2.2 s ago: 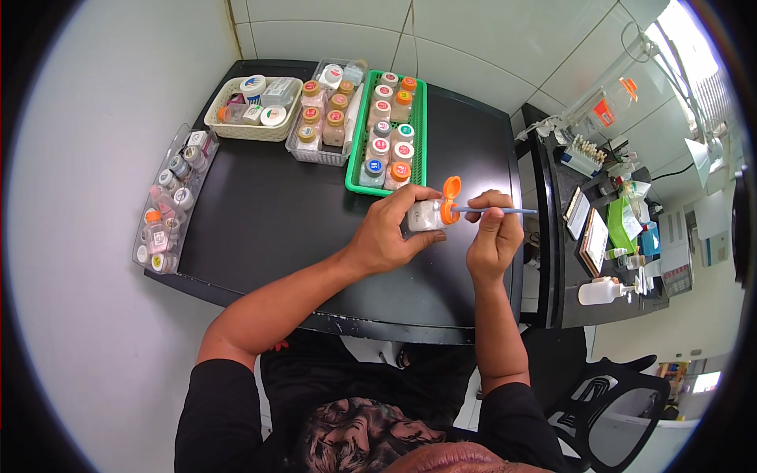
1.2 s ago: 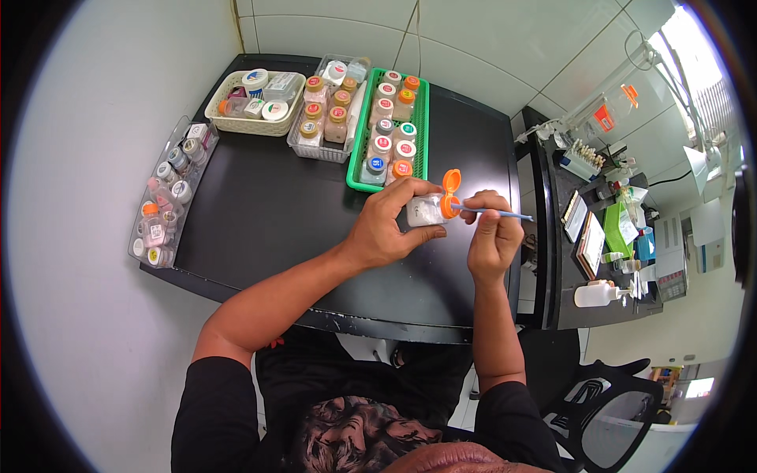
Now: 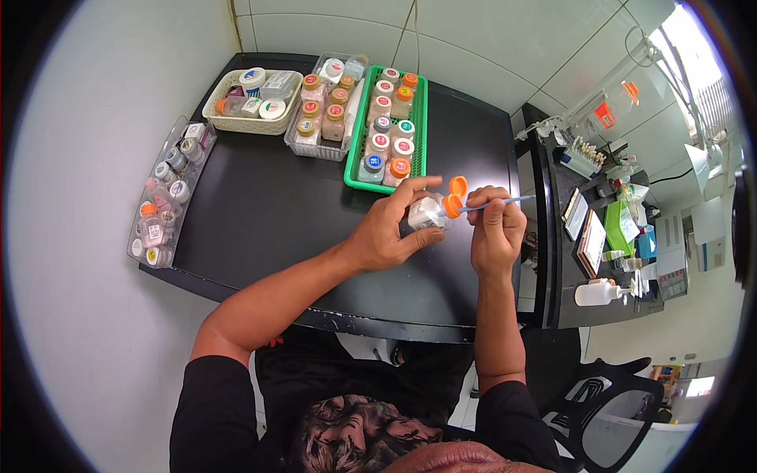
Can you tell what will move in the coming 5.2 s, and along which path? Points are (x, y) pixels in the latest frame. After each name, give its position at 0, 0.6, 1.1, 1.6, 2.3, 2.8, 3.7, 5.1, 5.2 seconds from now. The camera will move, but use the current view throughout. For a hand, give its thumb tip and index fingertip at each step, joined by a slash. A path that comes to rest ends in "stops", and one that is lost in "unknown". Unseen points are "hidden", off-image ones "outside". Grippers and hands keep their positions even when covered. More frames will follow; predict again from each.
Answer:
small clear bottle of white powder with orange flip cap: (432, 212) (433, 201) (434, 203) (433, 201) (434, 203) (433, 199) (438, 203) (436, 198) (435, 196)
left hand: (443, 234)/(440, 182) (437, 221)/(428, 185) (437, 216)/(434, 182) (435, 217)/(432, 180) (428, 205)/(441, 177) (437, 220)/(434, 181) (438, 219)/(437, 185) (427, 196)/(428, 173) (424, 193)/(428, 176)

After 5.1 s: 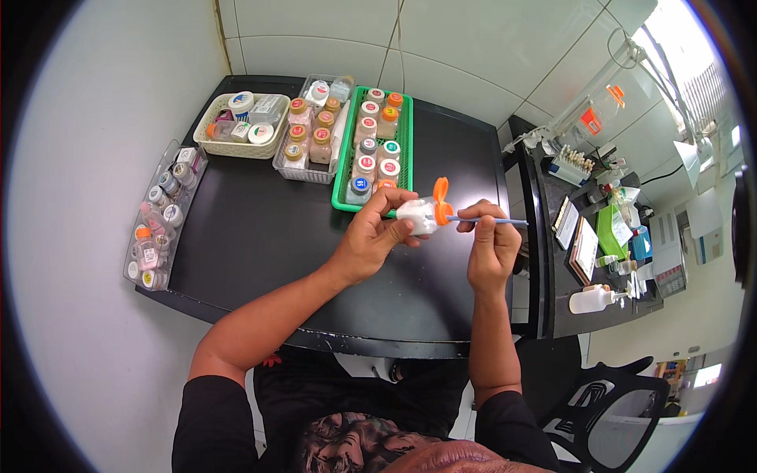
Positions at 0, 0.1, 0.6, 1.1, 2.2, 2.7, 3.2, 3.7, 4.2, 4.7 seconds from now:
left hand: (413, 215)/(414, 192) (410, 213)/(414, 195) (420, 232)/(417, 199) (421, 232)/(421, 200) (419, 226)/(417, 195) (414, 220)/(417, 196) (418, 228)/(419, 188) (416, 221)/(419, 189) (419, 228)/(421, 192) (421, 232)/(423, 194)
right hand: (490, 212)/(464, 212) (490, 212)/(465, 212) (507, 217)/(480, 213) (493, 214)/(468, 212) (498, 206)/(472, 206) (495, 209)/(469, 209) (493, 210)/(469, 209) (490, 215)/(466, 210) (491, 214)/(467, 209) (496, 213)/(470, 211)

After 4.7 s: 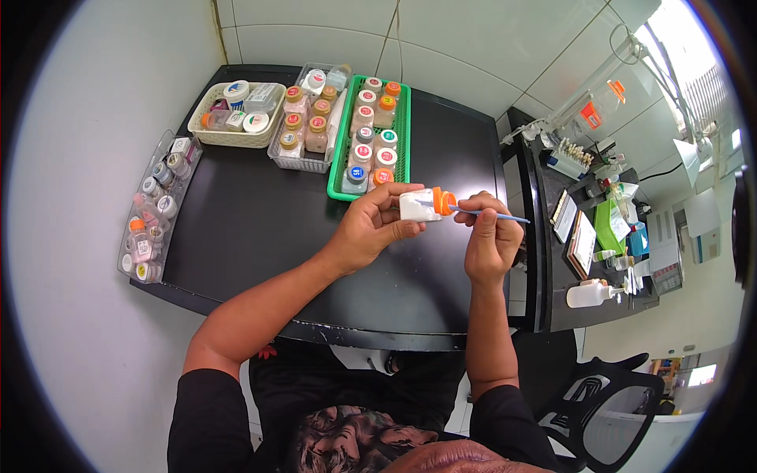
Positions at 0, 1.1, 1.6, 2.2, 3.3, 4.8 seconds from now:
left hand: (418, 223)/(421, 184) (412, 211)/(418, 180) (418, 221)/(420, 182) (416, 215)/(421, 184) (417, 220)/(421, 184) (409, 209)/(418, 184)

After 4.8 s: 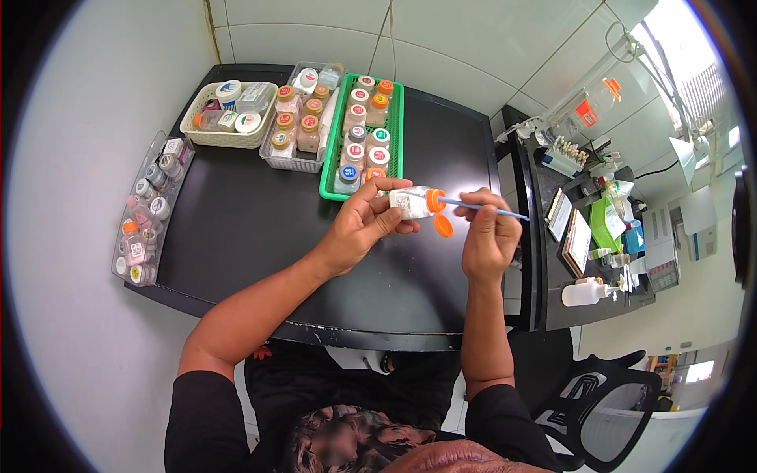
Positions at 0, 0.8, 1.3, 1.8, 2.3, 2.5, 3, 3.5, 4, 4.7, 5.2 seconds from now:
left hand: (402, 208)/(411, 183) (408, 218)/(410, 186) (407, 214)/(411, 182) (408, 219)/(409, 176) (407, 218)/(409, 185) (409, 224)/(408, 190) (397, 207)/(412, 179) (395, 206)/(413, 184) (406, 220)/(415, 182) (408, 223)/(419, 181) (412, 235)/(414, 185)

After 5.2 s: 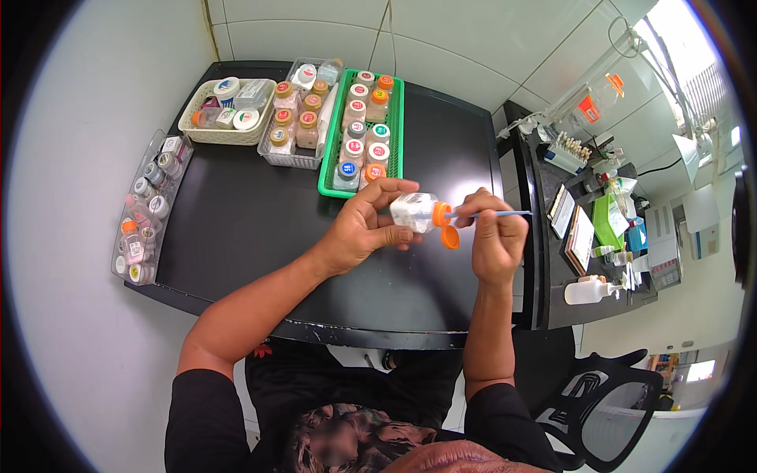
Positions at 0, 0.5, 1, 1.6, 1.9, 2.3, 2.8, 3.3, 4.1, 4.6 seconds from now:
small clear bottle of white powder with orange flip cap: (418, 212) (419, 214) (415, 211) (415, 215) (409, 213) (399, 212) (405, 216) (403, 215) (414, 211) (415, 206)
thin blue plastic spatula: (477, 214) (476, 216) (475, 216) (469, 214) (472, 218) (455, 223) (461, 221) (455, 220) (478, 212) (476, 207)
left hand: (411, 232)/(413, 181) (407, 222)/(417, 182) (410, 233)/(410, 192) (409, 237)/(409, 198) (410, 240)/(415, 187) (408, 233)/(409, 191) (411, 238)/(412, 200) (407, 234)/(411, 194) stops
right hand: (492, 203)/(465, 206) (490, 205)/(462, 207) (492, 207)/(466, 210) (474, 204)/(455, 209) (470, 209)/(455, 212) (454, 210)/(444, 213) (464, 207)/(447, 211) (457, 209)/(440, 210) (487, 203)/(460, 206) (482, 199)/(459, 198)

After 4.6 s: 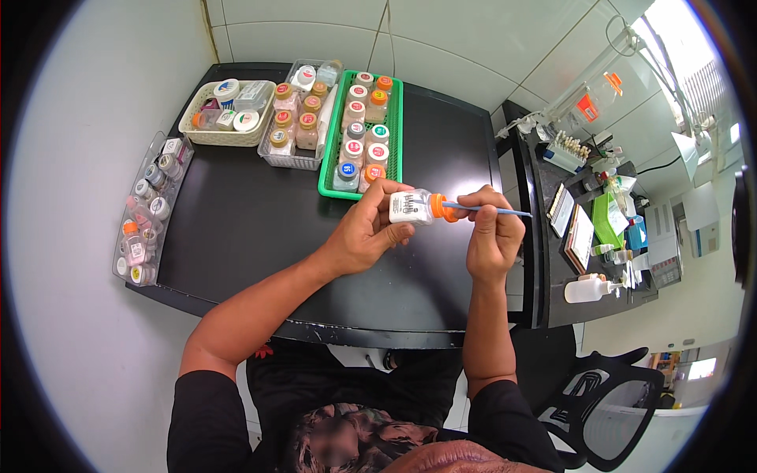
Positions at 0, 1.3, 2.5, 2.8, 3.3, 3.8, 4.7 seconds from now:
small clear bottle of white powder with orange flip cap: (415, 207) (415, 216) (413, 198) (415, 201) (409, 207) (402, 211) (397, 208)
thin blue plastic spatula: (475, 208) (477, 213) (471, 206) (475, 205) (461, 220) (446, 237) (471, 216)
left hand: (414, 225)/(411, 193) (402, 214)/(418, 196) (402, 210)/(405, 178) (404, 207)/(408, 178) (390, 193)/(412, 184) (384, 192)/(407, 187) (382, 193)/(400, 185)
right hand: (482, 200)/(459, 199) (485, 206)/(460, 207) (486, 199)/(461, 196) (481, 198)/(456, 194) (457, 213)/(445, 209) (432, 225)/(435, 222) (459, 212)/(457, 205)

